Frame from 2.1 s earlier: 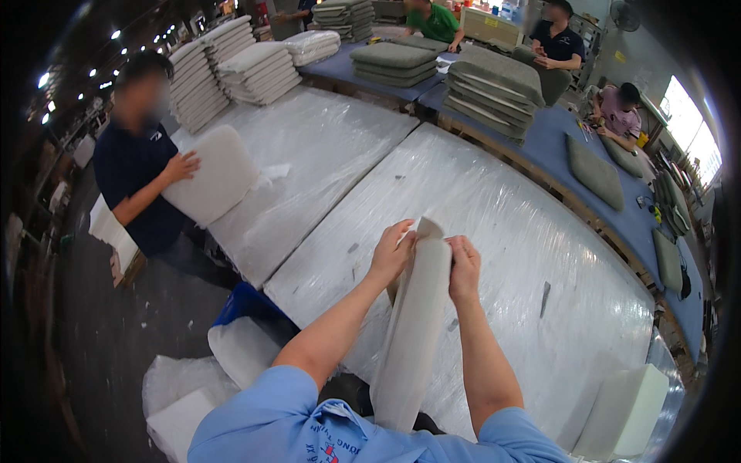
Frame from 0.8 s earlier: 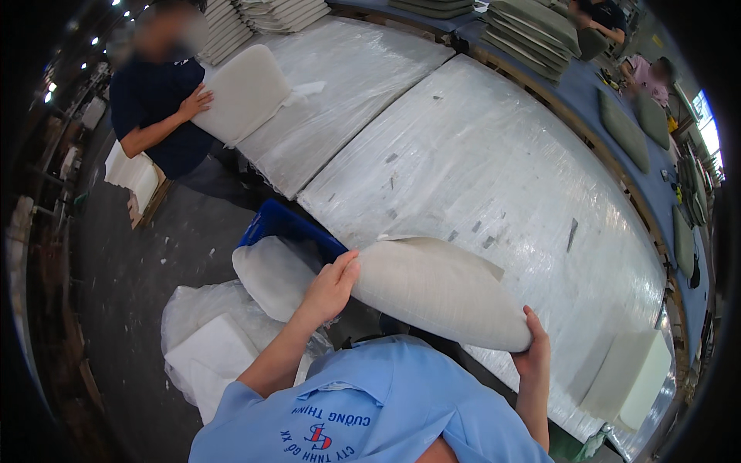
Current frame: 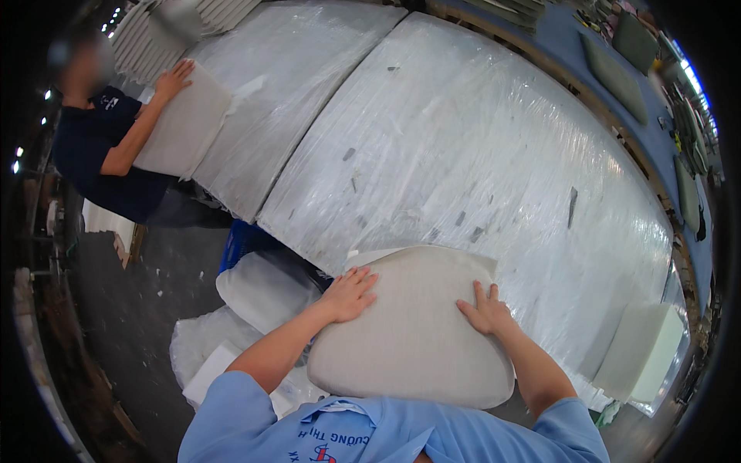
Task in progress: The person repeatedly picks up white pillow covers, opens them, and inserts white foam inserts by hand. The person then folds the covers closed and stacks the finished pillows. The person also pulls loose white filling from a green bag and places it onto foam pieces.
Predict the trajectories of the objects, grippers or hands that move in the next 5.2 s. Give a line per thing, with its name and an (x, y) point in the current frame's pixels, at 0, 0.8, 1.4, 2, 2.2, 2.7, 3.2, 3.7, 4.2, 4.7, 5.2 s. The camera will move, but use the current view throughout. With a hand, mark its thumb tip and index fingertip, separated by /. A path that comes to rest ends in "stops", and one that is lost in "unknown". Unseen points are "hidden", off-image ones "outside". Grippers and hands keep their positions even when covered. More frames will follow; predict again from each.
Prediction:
off-white covered foam cushion: (413, 330) (411, 329) (409, 317) (411, 312) (410, 314) (409, 312) (408, 310) (412, 300) (415, 290) (415, 292) (411, 294)
left hand: (372, 296)/(373, 274) (408, 247)/(409, 244) (380, 248)/(378, 248) (382, 241)/(380, 240) (387, 241)/(376, 244) (362, 242)/(359, 241) (359, 250)/(359, 248) (360, 246)/(359, 246) (362, 241)/(363, 241) (361, 243)/(362, 241) (362, 255)/(359, 249)
right hand: (460, 303)/(481, 283) (445, 264)/(446, 248) (466, 247)/(462, 253) (468, 239)/(468, 246) (465, 240)/(465, 247) (482, 242)/(482, 250) (479, 242)/(479, 248) (478, 240)/(479, 245) (480, 231)/(482, 236) (479, 237)/(480, 242) (468, 248)/(469, 250)

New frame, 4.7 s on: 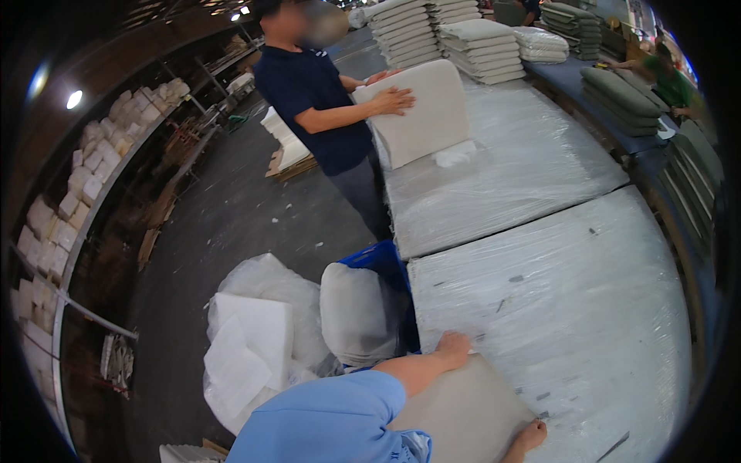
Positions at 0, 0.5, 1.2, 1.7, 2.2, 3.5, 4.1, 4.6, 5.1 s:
off-white covered foam cushion: (461, 417) (457, 416) (462, 414) (460, 419) (450, 420) (457, 439) (500, 370) (504, 424) (501, 446)
left hand: (466, 350)/(467, 349) (458, 359)/(459, 352) (464, 354)/(466, 353) (456, 391)/(465, 366) (454, 387)/(448, 362) (405, 365)/(419, 362) (498, 389)/(512, 314) (491, 453)/(531, 373) outside/(519, 415)
right hand: (539, 417)/(536, 422) (525, 419)/(524, 420) (538, 421)/(536, 425) (528, 435)/(547, 422) (503, 453)/(519, 449) outside (494, 412)/(485, 396) (527, 432)/(560, 394) (519, 462)/(553, 428)

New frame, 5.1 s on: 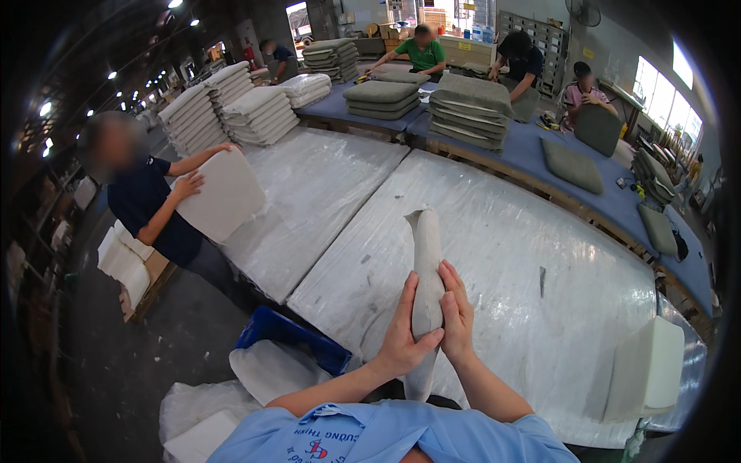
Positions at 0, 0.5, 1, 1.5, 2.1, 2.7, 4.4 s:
off-white covered foam cushion: (426, 299) (435, 301) (436, 299) (433, 299) (436, 299) (450, 321) (418, 302)
left hand: (439, 332)/(413, 276) (438, 324)/(421, 276) (442, 329)/(423, 280) (455, 336)/(448, 288) (451, 338)/(465, 322) (458, 303)/(475, 296) (418, 215)/(423, 225)
right hand: (446, 294)/(441, 269) (457, 292)/(450, 268) (461, 299)/(454, 273) (461, 303)/(450, 286) (452, 247)/(444, 240) (456, 227)/(452, 224) (425, 291)/(436, 263)

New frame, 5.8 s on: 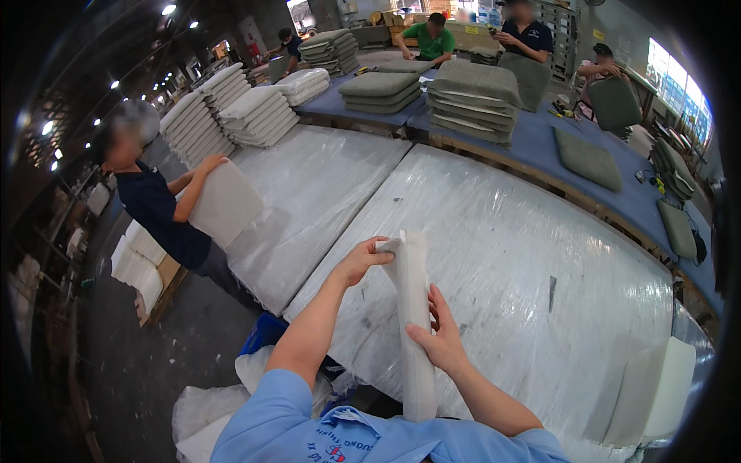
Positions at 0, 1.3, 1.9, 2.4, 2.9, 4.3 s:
left hand: (393, 254)/(398, 243) (392, 233)/(403, 244) (387, 233)/(400, 251) (393, 234)/(408, 249) (405, 235)/(415, 225) (406, 224)/(419, 233)
right hand: (410, 328)/(434, 288) (395, 204)/(413, 227) (382, 210)/(404, 226) (396, 229)/(407, 240) (423, 214)/(425, 228) (405, 204)/(418, 220)

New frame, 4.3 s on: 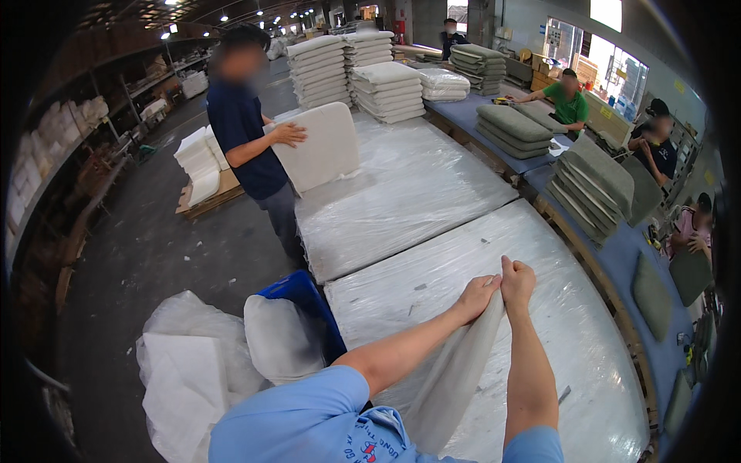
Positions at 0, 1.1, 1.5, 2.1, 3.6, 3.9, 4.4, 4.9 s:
off-white covered foam cushion: (457, 370) (483, 356) (491, 356) (459, 376) (445, 401) (437, 406) (418, 421) (413, 423)
left hand: (497, 273)/(501, 287) (517, 282)/(513, 297) (438, 339)/(438, 335) (392, 305)/(404, 317) (364, 356)/(383, 354) (357, 366)/(376, 362) (375, 403)/(384, 394) (408, 385)/(406, 366)
right hand: (503, 253)/(505, 274) (465, 413)/(466, 404) (572, 361)/(553, 361) (555, 395)/(537, 386) (546, 420)/(527, 413) (540, 429)/(521, 422) (467, 450)/(471, 435) (440, 408)/(454, 396)

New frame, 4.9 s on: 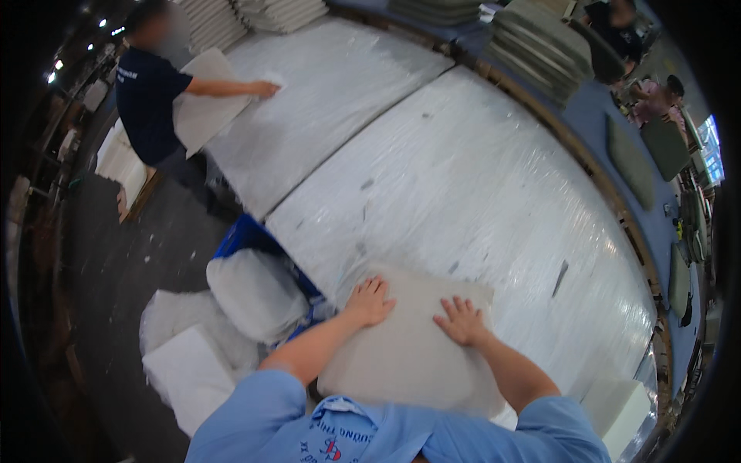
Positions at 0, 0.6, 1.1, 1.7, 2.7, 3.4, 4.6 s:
off-white covered foam cushion: (411, 341) (415, 335) (413, 340) (415, 331) (409, 329) (423, 330) (474, 321)
left hand: (391, 300)/(383, 279) (396, 272)/(392, 264) (407, 277)/(408, 274) (408, 269)/(401, 271) (386, 273)/(380, 271) (343, 312)/(350, 301) (438, 310)/(434, 302)
right hand: (434, 318)/(445, 298) (435, 305)/(445, 289) (436, 292)/(441, 274) (466, 272)/(465, 280) (468, 277)/(469, 279) (482, 322)/(492, 317) (560, 305)/(562, 290)

